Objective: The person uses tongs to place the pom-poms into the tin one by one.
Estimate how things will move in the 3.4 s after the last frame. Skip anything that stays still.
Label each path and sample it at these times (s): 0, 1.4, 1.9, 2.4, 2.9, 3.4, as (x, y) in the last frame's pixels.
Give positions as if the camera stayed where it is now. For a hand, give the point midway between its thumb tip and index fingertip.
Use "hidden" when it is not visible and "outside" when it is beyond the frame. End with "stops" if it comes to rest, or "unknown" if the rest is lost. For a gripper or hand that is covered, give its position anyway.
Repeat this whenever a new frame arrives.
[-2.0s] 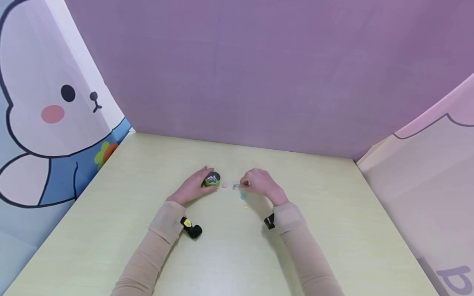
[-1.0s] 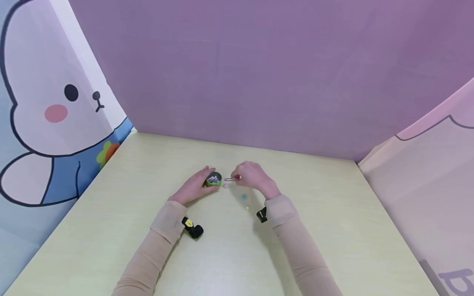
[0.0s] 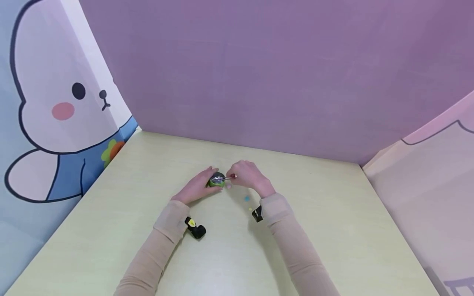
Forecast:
small metal tongs: (230, 178) (231, 177) (233, 179) (238, 182) stops
right hand: (228, 180) (231, 181) (237, 183) (241, 185) (239, 187) (237, 188)

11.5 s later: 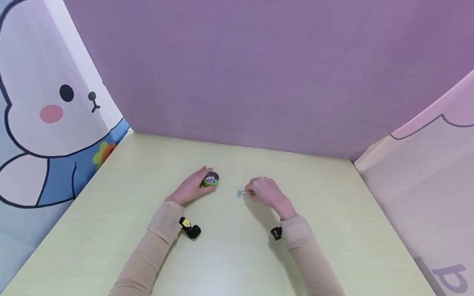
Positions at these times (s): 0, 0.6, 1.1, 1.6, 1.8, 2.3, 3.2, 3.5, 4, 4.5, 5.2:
small metal tongs: (247, 192) (239, 186) (235, 181) (229, 178) (228, 177) (225, 176) (225, 176) (226, 177) (229, 180) (238, 184) (246, 191)
larger blue pom-pom: (239, 192) (232, 186) (227, 182) (221, 179) (219, 177) (217, 176) (215, 180) (215, 180) hidden hidden hidden
right hand: (253, 195) (245, 189) (239, 185) (232, 181) (230, 180) (228, 179) (227, 179) (229, 180) (235, 182) (244, 185) (253, 194)

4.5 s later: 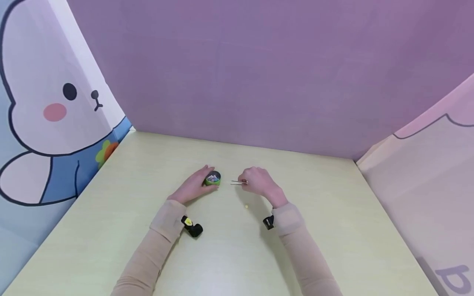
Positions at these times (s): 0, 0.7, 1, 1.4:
small metal tongs: (240, 183) (248, 190) (252, 196) (256, 200)
right hand: (246, 184) (255, 193) (259, 200) (260, 204)

